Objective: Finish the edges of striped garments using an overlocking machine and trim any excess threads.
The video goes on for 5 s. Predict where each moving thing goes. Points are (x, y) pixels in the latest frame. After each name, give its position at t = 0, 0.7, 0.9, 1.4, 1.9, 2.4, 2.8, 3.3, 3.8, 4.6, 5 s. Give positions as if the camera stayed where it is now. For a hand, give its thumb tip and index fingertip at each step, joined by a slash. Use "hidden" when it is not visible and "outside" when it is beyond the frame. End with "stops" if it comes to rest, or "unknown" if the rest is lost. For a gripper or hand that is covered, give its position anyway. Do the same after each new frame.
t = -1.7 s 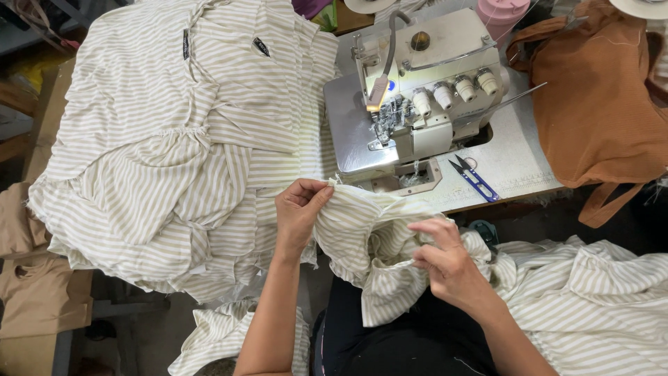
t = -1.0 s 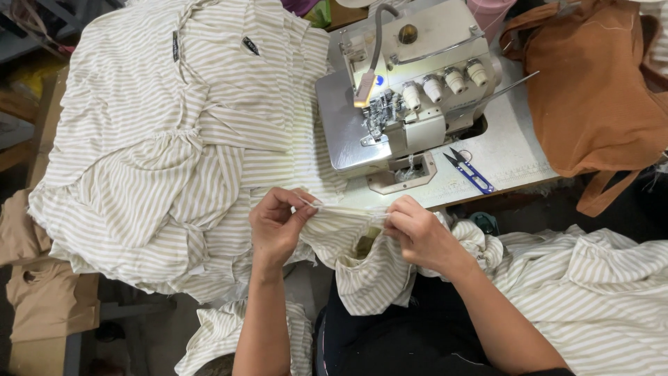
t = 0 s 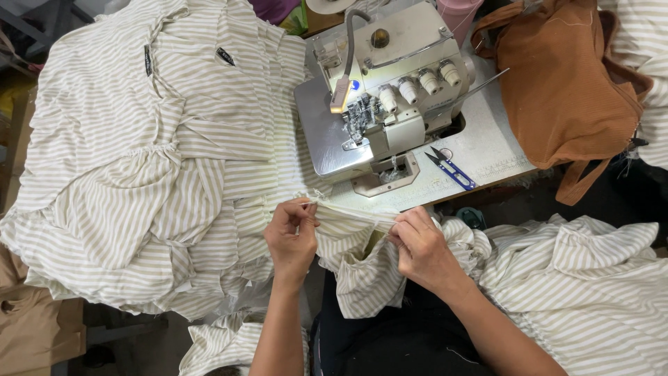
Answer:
beige and white striped garment: (363, 256) (370, 251) (371, 240) (373, 257) (377, 259) (382, 261) (390, 254) (384, 249) (382, 251) (374, 251) (372, 252)
left hand: (309, 206)/(304, 221) (339, 200)/(328, 201) (347, 196)/(339, 195) (376, 211)/(371, 204) (374, 219)/(373, 215) (376, 224)/(379, 221) (383, 235)/(375, 223) (351, 249)/(344, 246) (338, 253)/(344, 260) (325, 241)/(318, 246) (320, 233)/(309, 238)
right hand: (386, 231)/(396, 241) (400, 229)/(409, 234) (397, 250)/(397, 259) (384, 213)/(384, 218) (381, 214)/(386, 219) (384, 217)/(389, 210) (402, 204)/(404, 209) (413, 199)/(418, 207) stops

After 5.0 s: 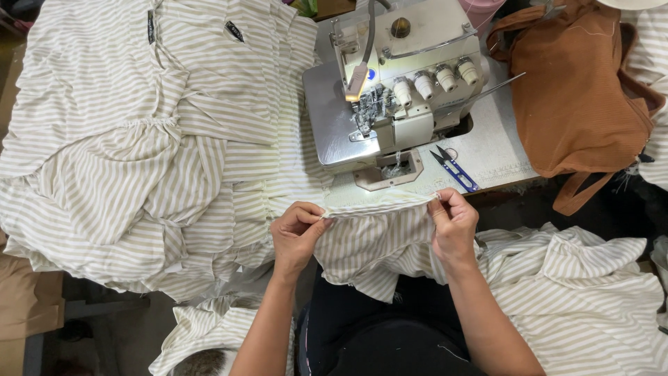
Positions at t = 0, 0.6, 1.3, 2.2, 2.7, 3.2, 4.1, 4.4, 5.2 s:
beige and white striped garment: (382, 242) (377, 243) (391, 251) (374, 253) (372, 251) (388, 261) (370, 261) (380, 229) (379, 233)
left hand: (332, 219)/(320, 223) (326, 217)/(326, 209) (392, 210)/(396, 203) (371, 208)/(362, 194) (366, 201)/(364, 204) (363, 191)/(358, 196) (190, 203)/(197, 224) (287, 150)/(287, 154) (330, 164)/(328, 163)
right hand: (429, 195)/(429, 202) (417, 199)/(417, 205) (394, 204)/(398, 203) (382, 213)/(379, 211) (387, 220)/(376, 220) (391, 222)/(395, 211) (418, 288)/(412, 273) (447, 372)/(385, 346) (440, 149)/(441, 145)

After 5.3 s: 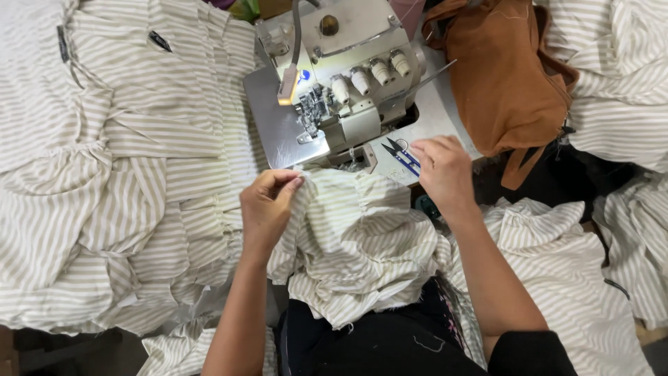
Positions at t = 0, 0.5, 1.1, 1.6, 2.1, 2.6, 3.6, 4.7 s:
beige and white striped garment: (357, 242) (358, 244) (351, 249) (350, 265) (347, 268) (347, 271) (350, 265) (345, 268)
blue thread snips: (404, 158) (405, 163) (365, 188) (358, 212) (335, 209) (336, 210) (351, 208) (329, 208)
left hand: (301, 178)/(300, 177) (316, 181)/(313, 176) (309, 190)/(306, 186) (325, 199)/(323, 197) (331, 206)/(332, 203) (332, 204)/(334, 204) (331, 207)/(332, 203) (324, 214)/(324, 210)
right hand: (405, 153)/(408, 149) (417, 180)/(416, 176) (356, 203)/(364, 198) (354, 219)/(347, 211) (339, 214)/(331, 218) (344, 211)/(335, 220) (353, 214)/(349, 223) (336, 211)/(332, 221)

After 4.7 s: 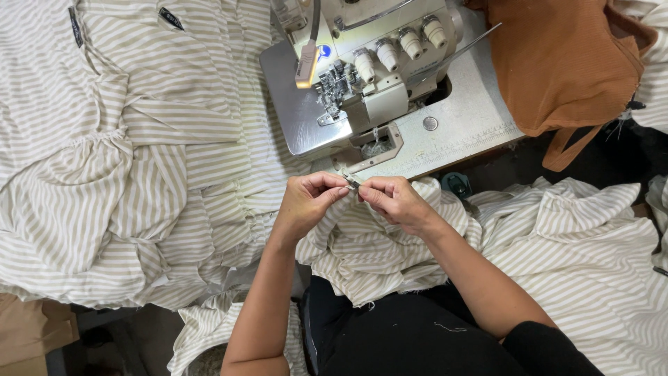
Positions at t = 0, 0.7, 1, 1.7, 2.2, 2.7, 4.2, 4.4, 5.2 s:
beige and white striped garment: (371, 245) (374, 247) (380, 242) (361, 239) (353, 226) (367, 221) (358, 211) (364, 211) (366, 221)
blue thread snips: (354, 184) (361, 187) (414, 158) (446, 133) stops
left hand: (349, 189)/(348, 186) (356, 194)/(358, 188) (346, 180)/(348, 175) (267, 173)/(262, 172) (260, 116)/(262, 115) (308, 127)/(305, 127) (339, 119)/(339, 115) (338, 119)/(338, 115) (331, 124)/(331, 120)
right hand: (361, 186)/(357, 196) (368, 189)/(365, 203) (400, 162)/(401, 164) (344, 204)/(347, 200) (402, 258)/(410, 243) (361, 161)/(364, 155) (358, 118)/(357, 118) (359, 118)/(363, 118) (353, 124)/(361, 126)

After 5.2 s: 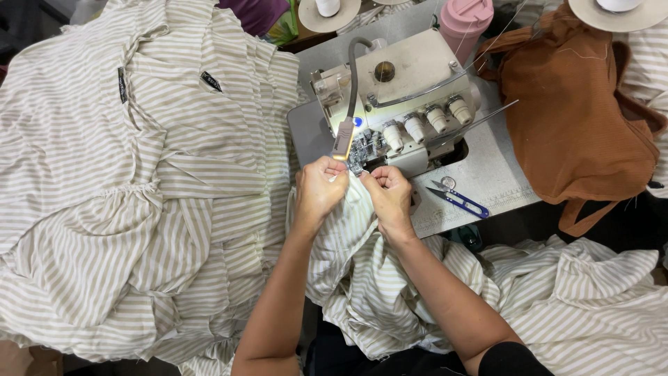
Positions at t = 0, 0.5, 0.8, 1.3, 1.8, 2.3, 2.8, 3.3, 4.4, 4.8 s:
beige and white striped garment: (374, 269) (370, 269) (370, 270) (369, 270) (370, 273) (364, 257) (360, 240) (359, 241) (355, 228) (359, 228)
left hand: (344, 174)/(343, 170) (345, 179)/(345, 175) (345, 181)/(344, 176) (344, 178)/(344, 174) (342, 175)/(337, 176) (297, 262)/(290, 253) (280, 196)/(276, 184) (343, 188)/(343, 189) (384, 257)/(384, 257) (376, 266)/(368, 253)
right hand: (364, 174)/(371, 176) (365, 185)/(373, 183) (361, 193)/(372, 190) (360, 193)/(373, 189) (359, 195)/(374, 189) (393, 283)/(414, 285) (383, 284)/(391, 270) (362, 190)/(361, 177) (397, 257)/(393, 249) (402, 264)/(402, 270)

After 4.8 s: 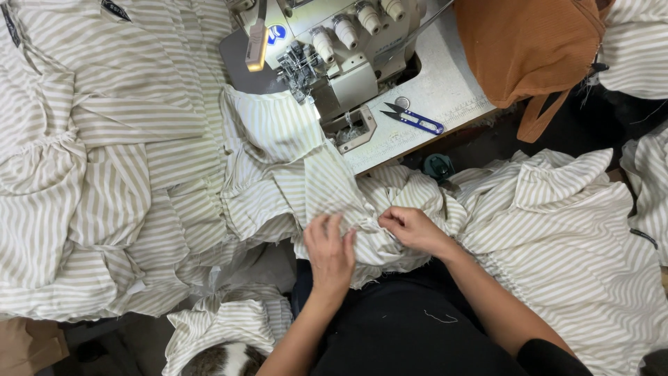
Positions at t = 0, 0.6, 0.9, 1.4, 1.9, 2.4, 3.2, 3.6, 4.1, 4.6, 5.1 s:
beige and white striped garment: (334, 193) (330, 193) (323, 209) (330, 212) (328, 198) (330, 202) (324, 193) (324, 194) (323, 206) (312, 200) (308, 191)
left hand: (354, 231)/(344, 219) (340, 234)/(342, 237) (266, 235)/(272, 247) (291, 210)/(292, 211) (342, 241)/(324, 230) (322, 233)/(328, 230) (325, 230)/(312, 226) (333, 236)/(316, 228) (288, 209)/(292, 207) (286, 207)/(284, 193) (301, 233)/(302, 230)
right hand: (381, 225)/(382, 230) (394, 223)/(393, 233) (387, 288)/(378, 254) (381, 276)/(374, 257) (354, 280)/(351, 282) (354, 261)/(353, 258) (346, 253)/(347, 251) (344, 252)/(356, 246) (330, 294)/(336, 271) (318, 225)/(313, 222) (317, 216)/(316, 217)

